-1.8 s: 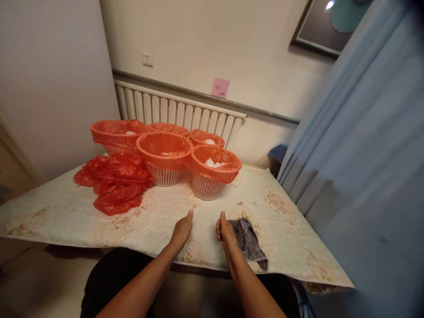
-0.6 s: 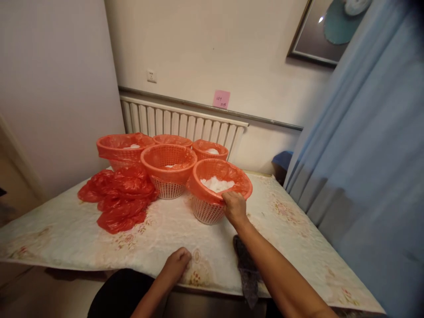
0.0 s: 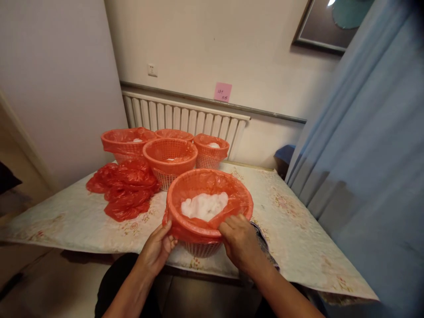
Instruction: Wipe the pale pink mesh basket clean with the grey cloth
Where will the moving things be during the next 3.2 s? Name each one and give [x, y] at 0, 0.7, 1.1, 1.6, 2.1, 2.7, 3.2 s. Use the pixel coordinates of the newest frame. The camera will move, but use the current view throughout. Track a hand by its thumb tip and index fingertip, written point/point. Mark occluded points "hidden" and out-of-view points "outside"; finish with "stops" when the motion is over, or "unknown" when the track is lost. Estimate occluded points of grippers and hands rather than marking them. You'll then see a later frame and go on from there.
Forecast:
left hand: [175, 221]/[176, 218] [175, 223]/[178, 210] [184, 205]/[185, 202] [190, 205]/[185, 217] [185, 203]/[182, 211] stops
right hand: [224, 229]/[223, 238] [207, 248]/[213, 231] [213, 238]/[213, 230] [217, 240]/[212, 234] [203, 255]/[212, 240] [218, 219]/[215, 227] [225, 215]/[218, 209]

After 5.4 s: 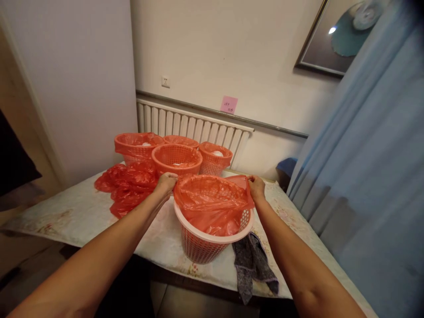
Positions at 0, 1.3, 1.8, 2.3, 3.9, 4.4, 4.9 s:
red plastic bag with white waste: [213, 203] [215, 197] [214, 191] [215, 195] [211, 209] [216, 207] [214, 211]
left hand: [181, 180]/[180, 177] [190, 166]/[185, 167] [177, 158]/[176, 158] [179, 187]/[182, 178] [205, 198]/[210, 200] [213, 216]/[216, 199] [225, 195]/[228, 196]
right hand: [247, 180]/[246, 180] [248, 171]/[247, 174] [263, 173]/[261, 172] [265, 192]/[263, 183] [219, 198]/[215, 198] [223, 184]/[219, 182] [215, 191]/[213, 193]

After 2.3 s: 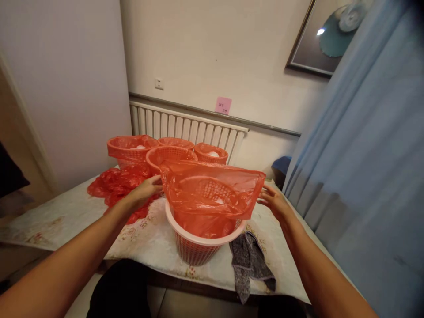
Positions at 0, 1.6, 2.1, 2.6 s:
red plastic bag with white waste: [210, 196] [206, 211] [211, 209] [209, 212]
left hand: [173, 190]/[176, 181] [200, 200]/[205, 202] [207, 218]/[211, 200] [220, 197]/[223, 197]
right hand: [259, 192]/[257, 183] [214, 200]/[210, 200] [217, 185]/[214, 183] [210, 193]/[207, 195]

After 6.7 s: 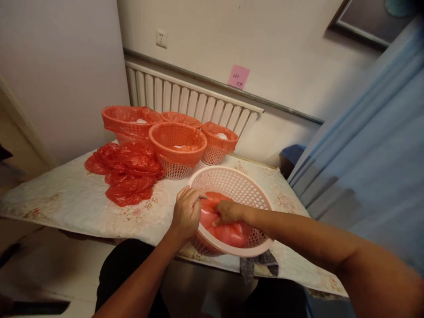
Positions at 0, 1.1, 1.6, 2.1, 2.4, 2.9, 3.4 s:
red plastic bag with white waste: [223, 222] [216, 142] [118, 203] [147, 198] [150, 195] stops
left hand: [197, 201]/[207, 202] [142, 204]/[144, 192] unknown
right hand: [215, 227]/[220, 219] [233, 116]/[230, 113] [155, 174]/[153, 173] [162, 198]/[158, 195] [158, 196]/[156, 192] [146, 192]/[154, 189] [151, 195]/[157, 189]

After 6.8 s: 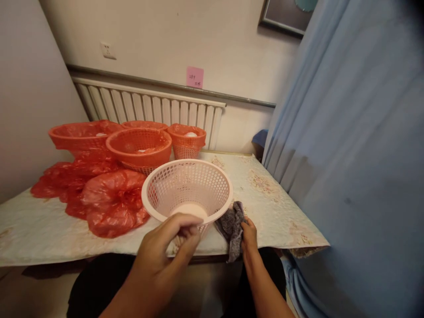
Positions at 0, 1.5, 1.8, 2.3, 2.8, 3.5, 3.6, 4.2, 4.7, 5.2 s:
pale pink mesh basket: [187, 196] [184, 195] [184, 194] [191, 201] [203, 203] [207, 215] [208, 217] [204, 207] [201, 212] [202, 204]
grey cloth: [233, 227] [224, 192] [225, 190] [227, 192] [233, 186] [178, 165] [185, 163] [233, 192] [241, 221] [232, 168]
right hand: [241, 222]/[239, 216] [220, 179]/[221, 185] [219, 178]/[216, 171] [221, 182]/[218, 166] [225, 173]/[216, 161] [165, 191]/[143, 188] [170, 182]/[154, 180] [225, 171]/[219, 164] [243, 196]/[246, 186] [229, 177]/[219, 165]

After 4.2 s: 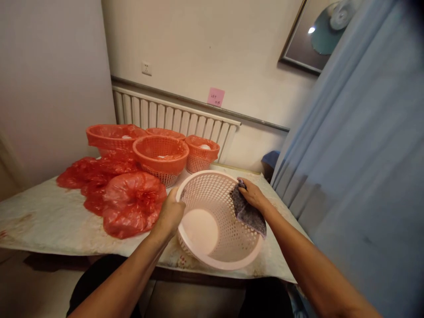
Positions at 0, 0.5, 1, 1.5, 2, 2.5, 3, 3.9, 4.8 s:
pale pink mesh basket: [217, 221] [215, 226] [219, 218] [208, 229] [206, 228] [206, 230] [206, 229] [205, 223] [207, 223]
grey cloth: [247, 210] [254, 242] [255, 187] [224, 200] [241, 229] [242, 211] [230, 208] [244, 214] [230, 207]
left hand: [184, 205]/[189, 186] [182, 210]/[186, 191] [189, 202]/[187, 194] [190, 224]/[193, 224] [180, 235]/[182, 234] [172, 230]/[171, 221] [184, 229]/[197, 214] [172, 233]/[172, 223] [191, 214]/[201, 204]
right hand: [240, 187]/[235, 180] [258, 215]/[260, 206] [250, 195]/[243, 182] [219, 217]/[212, 210] [241, 231]/[242, 221] [239, 221]/[236, 212] [228, 225]/[222, 215] [239, 223]/[237, 214] [226, 223]/[220, 211]

